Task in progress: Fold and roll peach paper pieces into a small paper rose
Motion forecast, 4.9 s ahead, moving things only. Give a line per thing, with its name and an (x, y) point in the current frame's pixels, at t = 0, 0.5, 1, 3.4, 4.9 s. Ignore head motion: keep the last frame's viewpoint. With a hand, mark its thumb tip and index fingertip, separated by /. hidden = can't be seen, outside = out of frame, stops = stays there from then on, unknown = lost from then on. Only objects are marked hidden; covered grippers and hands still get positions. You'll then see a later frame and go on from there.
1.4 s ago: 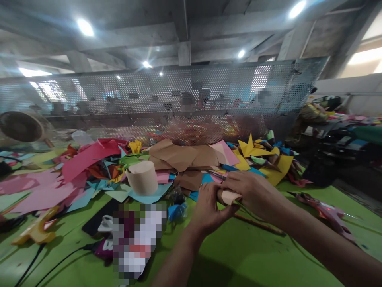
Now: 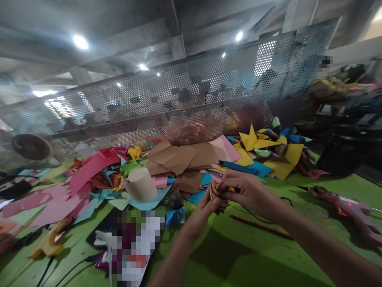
pink hot glue gun: (345, 208) (345, 208) (345, 208) (345, 195) (280, 200)
left hand: (218, 197)/(219, 183) (220, 198)/(222, 186) (217, 197)/(222, 194) (222, 206)/(220, 189) (217, 213)/(227, 188)
right hand: (218, 194)/(219, 197) (219, 194)/(221, 196) (227, 190)/(224, 190) (347, 221)/(343, 206) (274, 216)/(277, 223)

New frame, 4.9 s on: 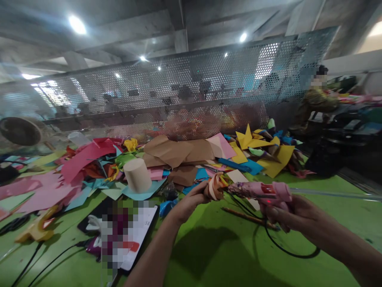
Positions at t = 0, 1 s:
right hand: (263, 206)/(265, 213) (257, 213)/(261, 216)

